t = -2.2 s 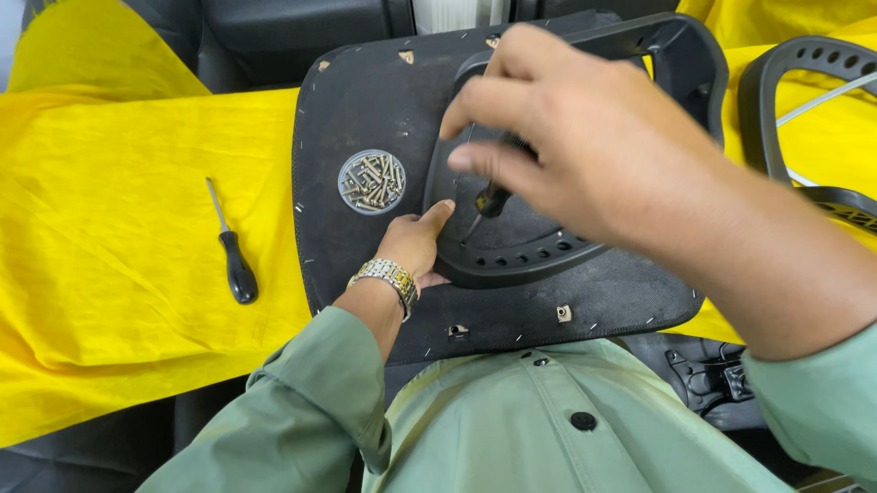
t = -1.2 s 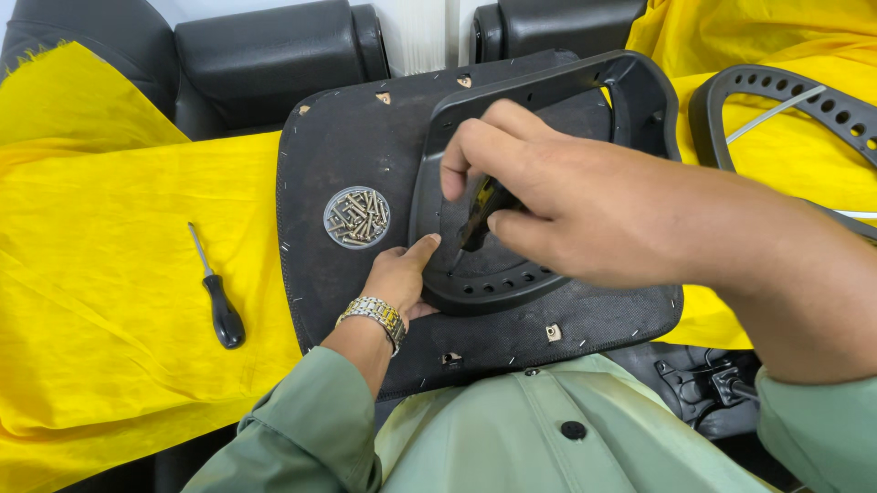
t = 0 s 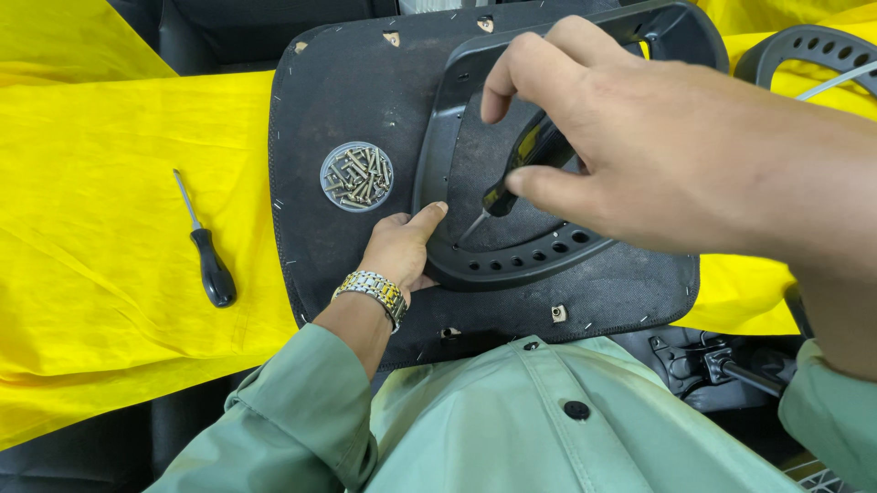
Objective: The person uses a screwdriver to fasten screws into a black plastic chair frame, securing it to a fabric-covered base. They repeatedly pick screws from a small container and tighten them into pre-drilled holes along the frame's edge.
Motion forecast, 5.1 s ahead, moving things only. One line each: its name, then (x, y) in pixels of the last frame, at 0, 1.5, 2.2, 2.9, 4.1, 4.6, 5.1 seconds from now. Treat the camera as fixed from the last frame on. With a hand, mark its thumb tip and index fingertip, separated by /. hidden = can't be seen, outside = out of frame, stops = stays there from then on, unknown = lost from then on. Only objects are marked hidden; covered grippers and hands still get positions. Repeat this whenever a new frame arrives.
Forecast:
black-handled screwdriver: (515, 175) (505, 174) (499, 172) (492, 196) (508, 179) (613, 93) (563, 135)
black plastic chair armrest frame: (569, 249) (572, 246) (571, 246) (572, 247) (573, 246) (594, 242) (584, 264)
left hand: (441, 203)/(432, 225) (441, 201)/(430, 223) (440, 200)/(439, 224) (439, 201)/(433, 224) (440, 201)/(435, 224) (457, 223)/(416, 218) (350, 166)/(335, 168)
right hand: (516, 182)/(505, 105) (523, 182)/(478, 106) (500, 171)/(466, 141) (476, 153)/(472, 105) (505, 173)/(476, 102) (641, 75)/(650, 70) (550, 201)/(553, 176)

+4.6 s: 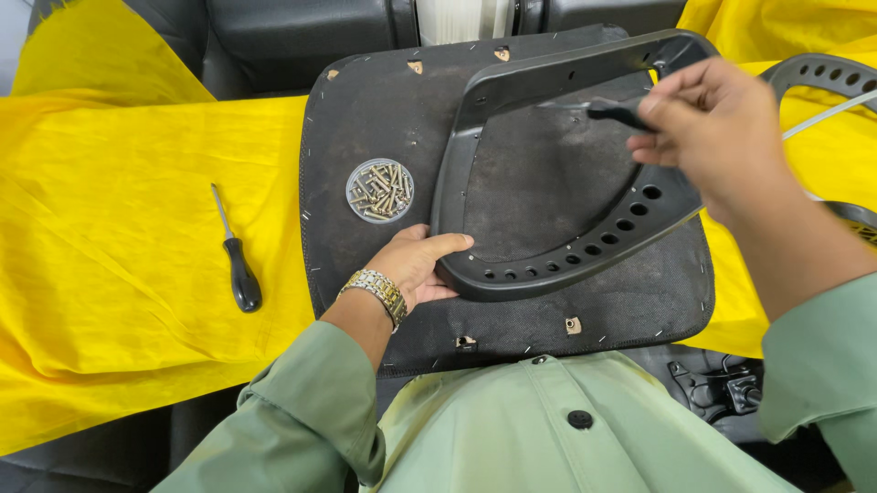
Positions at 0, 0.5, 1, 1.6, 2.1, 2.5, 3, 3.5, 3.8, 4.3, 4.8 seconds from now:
black-handled screwdriver: (619, 112) (573, 152) (567, 152) (566, 153) (567, 152) (570, 153) (570, 154) (593, 160) stops
black plastic chair armrest frame: (600, 251) (590, 270) (590, 270) (590, 270) (590, 270) (590, 270) (590, 270) (590, 270) (590, 270) (588, 280) (593, 284)
small metal screw: hidden hidden hidden hidden hidden hidden hidden (478, 185) (479, 192) (472, 198) (472, 209)
left hand: (470, 235)/(431, 232) (370, 181)/(356, 183) (368, 176)/(363, 172) (367, 177)/(369, 169) (362, 174)/(358, 174) (365, 182)/(362, 180) (367, 171)/(365, 169) (473, 178)/(470, 186) (473, 190)/(469, 198) (450, 189)/(429, 190) (457, 201)/(436, 203)
right hand: (647, 96)/(655, 91) (561, 215)/(564, 192) (554, 202)/(554, 188) (554, 201)/(553, 187) (554, 204)/(555, 189) (556, 204)/(557, 189) (557, 205)/(557, 191) (488, 195)/(491, 180) (488, 196)/(488, 188) (477, 194)/(480, 207) (475, 205)/(484, 218)

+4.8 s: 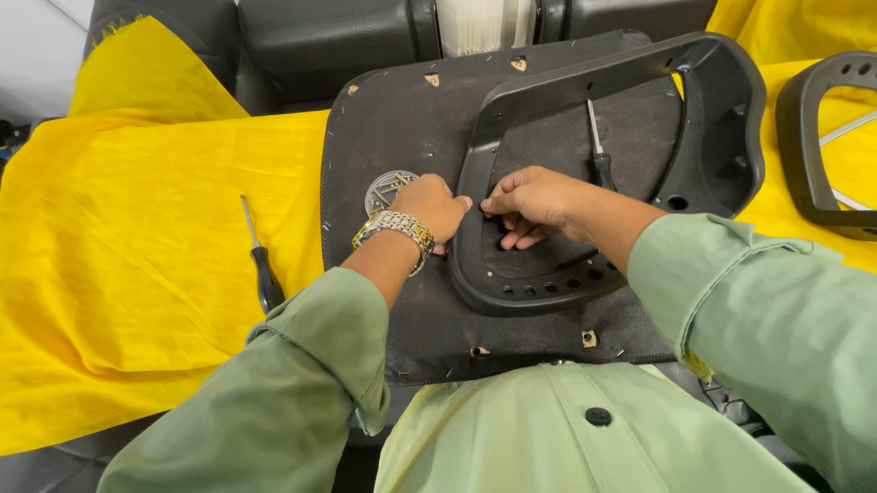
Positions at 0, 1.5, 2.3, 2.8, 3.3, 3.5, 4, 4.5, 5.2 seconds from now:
black-handled screwdriver: (602, 163) (602, 163) (593, 163) (589, 121) (576, 146) (563, 149) stops
black plastic chair armrest frame: (586, 281) (601, 283) (605, 276) (614, 263) stops
left hand: (467, 200)/(449, 202) (488, 195)/(487, 211) stops
right hand: (485, 204)/(494, 217) (509, 197)/(497, 210) (587, 234)/(586, 179) (611, 87)/(631, 89) (602, 118)/(615, 120) (584, 122)/(597, 121) (583, 127)/(596, 124) (580, 126)/(593, 123) (575, 131)/(589, 121)

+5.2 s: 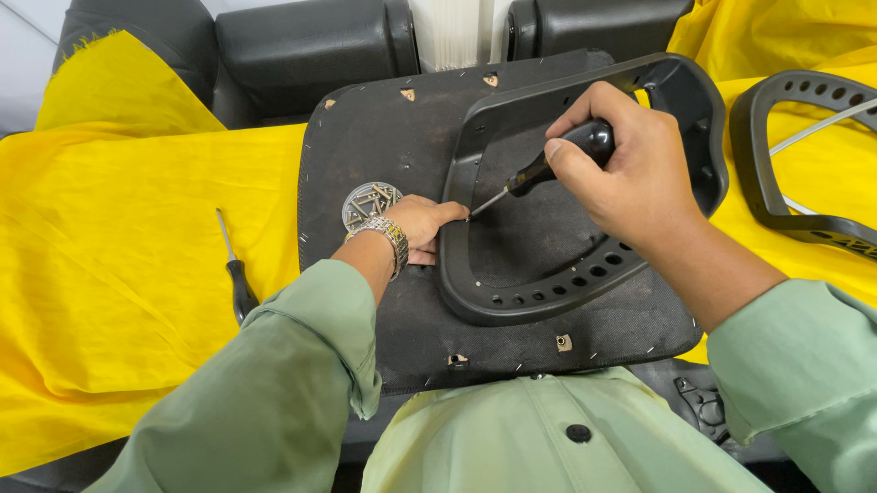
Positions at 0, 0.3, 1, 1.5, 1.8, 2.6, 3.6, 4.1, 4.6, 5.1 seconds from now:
black-handled screwdriver: (537, 170) (537, 168) (533, 166) (516, 154) (508, 153) (513, 155) (507, 153) (501, 151) (509, 152) (494, 154)
right hand: (553, 147)/(566, 137) (556, 142)/(566, 136) (543, 140)/(558, 132) (516, 118)/(519, 89) (516, 138)/(501, 101) (509, 133)/(518, 100) (540, 125)/(511, 94) (511, 117)/(507, 76) (504, 110)/(534, 90) (487, 130)/(507, 93)

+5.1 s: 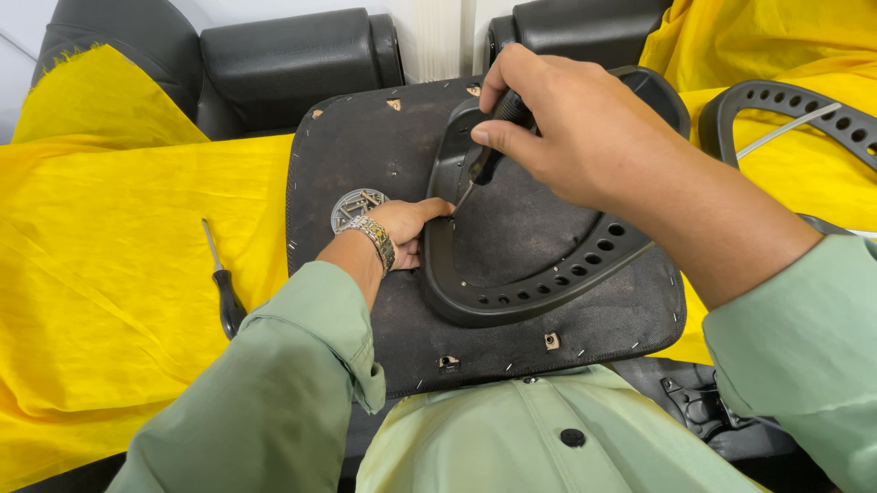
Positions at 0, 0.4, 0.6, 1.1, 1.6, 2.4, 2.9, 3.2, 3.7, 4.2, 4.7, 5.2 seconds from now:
left hand: (454, 203)/(452, 224) (455, 189)/(449, 226) (457, 192)/(448, 228) (458, 196)/(449, 231) (457, 199)/(450, 229) (449, 187)/(434, 231) (450, 194)/(436, 236) (450, 194)/(437, 232) (451, 196)/(435, 235) (450, 195)/(437, 232) (450, 196)/(438, 234) (449, 198)/(439, 241)
right hand: (479, 134)/(498, 99) (490, 127)/(488, 89) (469, 116)/(492, 90) (467, 124)/(481, 91) (505, 108)/(480, 92) (484, 120)/(465, 84) (480, 126)/(473, 89) (467, 110)/(469, 87) (477, 118)/(455, 86) (456, 121)/(472, 92) (467, 135)/(478, 114) (490, 154)/(475, 118)

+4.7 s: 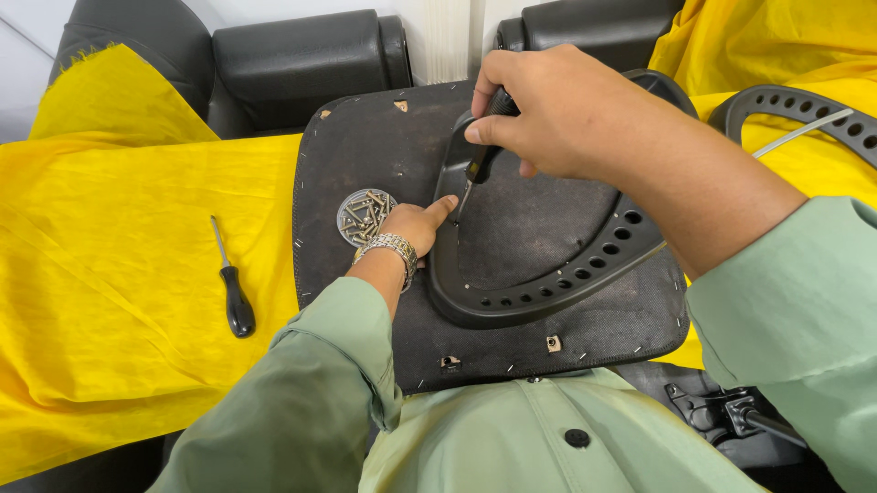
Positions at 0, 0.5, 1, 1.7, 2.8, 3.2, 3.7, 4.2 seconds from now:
black-handled screwdriver: (482, 157) (486, 160) (485, 158) (483, 157) (485, 160) (487, 158) (484, 160) (579, 135)
right hand: (474, 135)/(486, 115) (497, 155)/(483, 118) (504, 145)/(513, 106) (478, 135)/(494, 94) (498, 157)/(493, 127) (476, 155)/(462, 104) (482, 154)/(487, 121) (595, 90)/(618, 92)

